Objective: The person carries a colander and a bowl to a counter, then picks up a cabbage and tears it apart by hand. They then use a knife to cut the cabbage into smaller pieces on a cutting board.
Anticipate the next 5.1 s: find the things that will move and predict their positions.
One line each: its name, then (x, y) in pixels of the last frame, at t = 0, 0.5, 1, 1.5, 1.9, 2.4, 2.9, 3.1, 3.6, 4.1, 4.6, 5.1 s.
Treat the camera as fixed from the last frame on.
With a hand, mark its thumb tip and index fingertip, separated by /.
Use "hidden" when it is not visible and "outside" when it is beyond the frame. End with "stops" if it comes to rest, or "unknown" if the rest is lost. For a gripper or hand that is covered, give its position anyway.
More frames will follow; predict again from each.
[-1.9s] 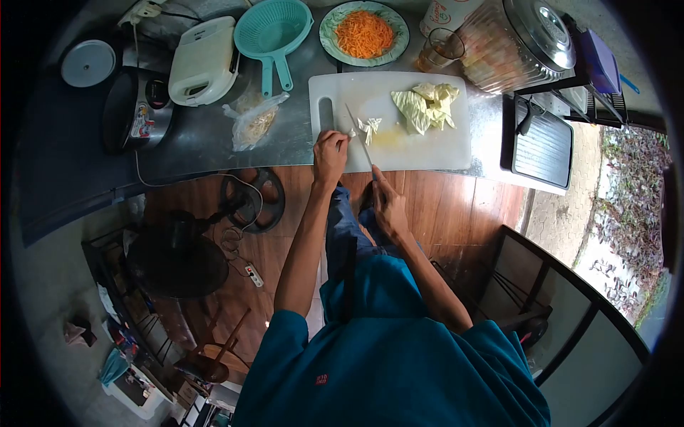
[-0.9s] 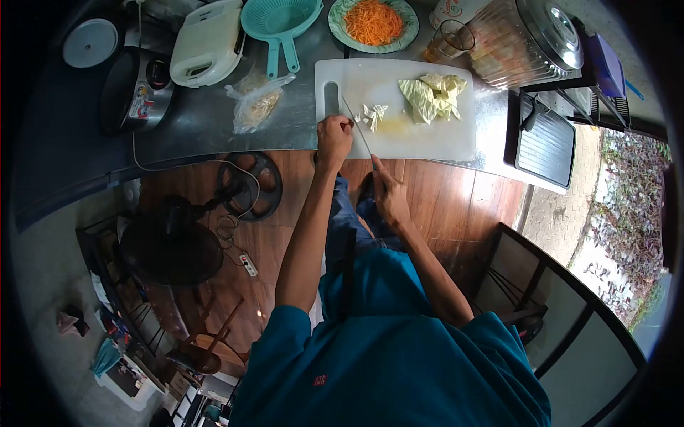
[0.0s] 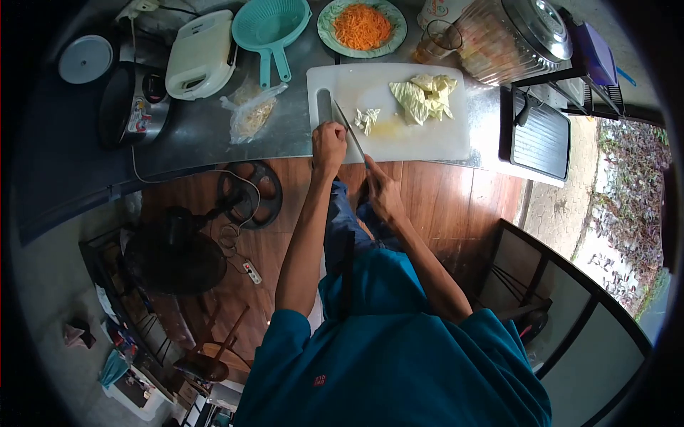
kitchen knife with blue handle: (358, 144) (380, 136) (377, 133) (416, 146) (482, 142) (476, 134) (478, 142) stops
small cabbage core scraps: (367, 120) (368, 115) (373, 116) (373, 119) (369, 118) (325, 116) (333, 163) (332, 164) (331, 141) (326, 148) (327, 137) (306, 141)
left hand: (341, 132)/(342, 131) (362, 122)/(358, 115) (363, 121)/(362, 117) (377, 127)/(367, 107) (385, 114)/(378, 115) (328, 98)/(329, 117) (331, 139)/(329, 160) (332, 138)/(331, 157) (328, 112)/(327, 136) (323, 116)/(322, 139) (323, 110)/(330, 123) (307, 112)/(308, 130)
right hand: (369, 174)/(368, 155) (392, 165)/(390, 148) (390, 161)/(388, 147) (425, 175)/(425, 157) (476, 161)/(480, 153) (468, 152)/(486, 145) (396, 120)/(400, 113) (394, 117)/(399, 118) (356, 119)/(363, 118) (359, 119)/(363, 120) (332, 131)/(333, 129) (344, 129)/(351, 128)

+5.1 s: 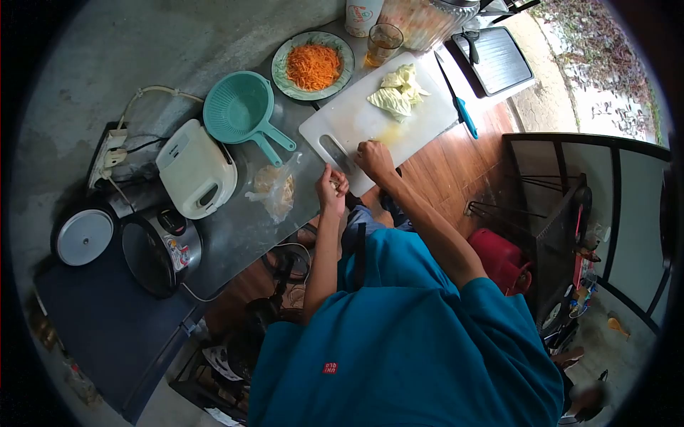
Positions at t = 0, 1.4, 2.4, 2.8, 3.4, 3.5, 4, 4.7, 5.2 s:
kitchen knife with blue handle: (456, 98) (456, 98) (456, 98) (456, 98) (456, 98) (456, 98) (456, 98) (469, 102) (406, 147)
small cabbage core scraps: (337, 185) (523, 250) (499, 286) (517, 312) hidden hidden hidden hidden hidden
pale folded cabbage piece: hidden hidden hidden hidden hidden hidden (395, 101) (384, 114) (361, 141)
left hand: (324, 163)/(335, 176) (541, 252)/(536, 249) (560, 281)/(563, 284) (532, 226)/(530, 224) (519, 220)/(517, 214) (509, 214)/(506, 207) (403, 127)/(396, 117) (391, 123)/(380, 114) (369, 149)/(354, 139)
right hand: (358, 157)/(361, 153) (528, 238)/(524, 220) (504, 282)/(505, 281) (520, 315)/(522, 311) (484, 274)/(479, 276) (492, 257)/(487, 258) (479, 130)/(481, 119) (471, 125)/(476, 111) (422, 172)/(420, 158)

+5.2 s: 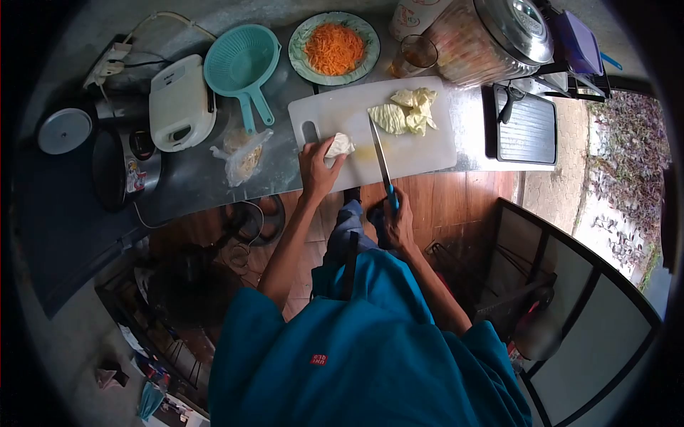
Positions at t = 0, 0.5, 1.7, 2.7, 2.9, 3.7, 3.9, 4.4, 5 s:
kitchen knife with blue handle: (385, 171) (372, 160) (362, 161) (359, 161) (357, 157) (358, 159) (363, 161) (356, 163) (357, 167)
left hand: (345, 155)/(335, 139) (345, 152)/(332, 135) (344, 143)/(343, 141) (344, 142)/(341, 141) (344, 142)/(342, 141) (344, 143)/(342, 143) stops
right hand: (388, 203)/(393, 187) (375, 185)/(381, 172) (373, 195)/(372, 172) (370, 196)/(367, 173) (369, 192)/(367, 168) (370, 194)/(368, 172) (372, 194)/(370, 174) (366, 199)/(365, 176) (370, 201)/(367, 177)

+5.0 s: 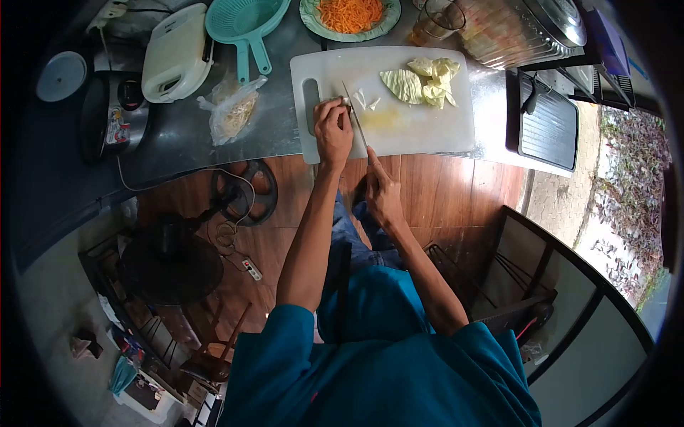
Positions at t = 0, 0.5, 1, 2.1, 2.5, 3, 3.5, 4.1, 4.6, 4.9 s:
kitchen knife with blue handle: (361, 133) (360, 123) (363, 131) (355, 119) (360, 133) (358, 129) (374, 127) (365, 128) (360, 125) (369, 126)
right hand: (372, 175)/(372, 146) (370, 157)/(369, 135) (372, 174)/(373, 146) (370, 158)/(368, 128) (371, 176)/(369, 147) (365, 165)/(368, 141) (382, 168)/(383, 142) (375, 164)/(375, 141) (370, 166)/(368, 140) (377, 165)/(378, 139)

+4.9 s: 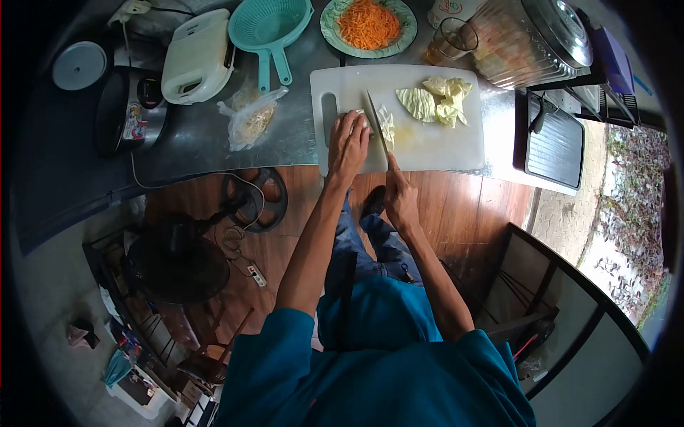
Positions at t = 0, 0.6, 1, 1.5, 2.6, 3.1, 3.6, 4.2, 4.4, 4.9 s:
kitchen knife with blue handle: (384, 141) (376, 148) (369, 132) (377, 145) (379, 142) (375, 145) stops
right hand: (390, 179)/(391, 154) (384, 185)/(384, 164) (376, 173)/(380, 146) (385, 187)/(387, 160) (384, 183)/(387, 157) (382, 185)/(384, 158) (373, 188)/(376, 160) (380, 179)/(381, 158) (378, 188)/(379, 160) (376, 178)/(379, 152)

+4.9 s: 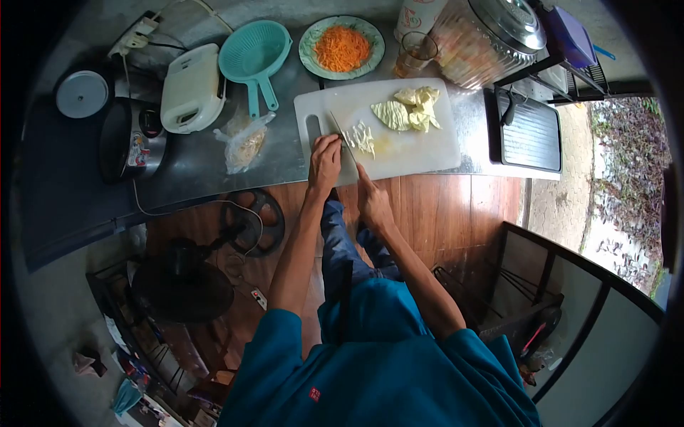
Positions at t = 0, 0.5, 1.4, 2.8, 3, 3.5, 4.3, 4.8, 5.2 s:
kitchen knife with blue handle: (353, 156) (351, 158) (351, 160) (350, 157) (361, 154) (356, 157) (382, 159) (420, 163) (430, 168)
left hand: (338, 144)/(340, 138) (336, 144)/(336, 139) (335, 146)/(336, 141) (335, 146)/(336, 142) (340, 147)/(344, 142) (340, 144)/(335, 136) (352, 140)/(350, 134) (397, 119)/(386, 104) (397, 119)/(391, 104)
right hand: (360, 186)/(361, 163) (363, 191)/(362, 167) (362, 188)/(360, 168) (360, 186)/(358, 162) (371, 183)/(370, 164) (366, 190)/(364, 165) (391, 190)/(391, 170) (422, 198)/(424, 181) (429, 203)/(433, 185)

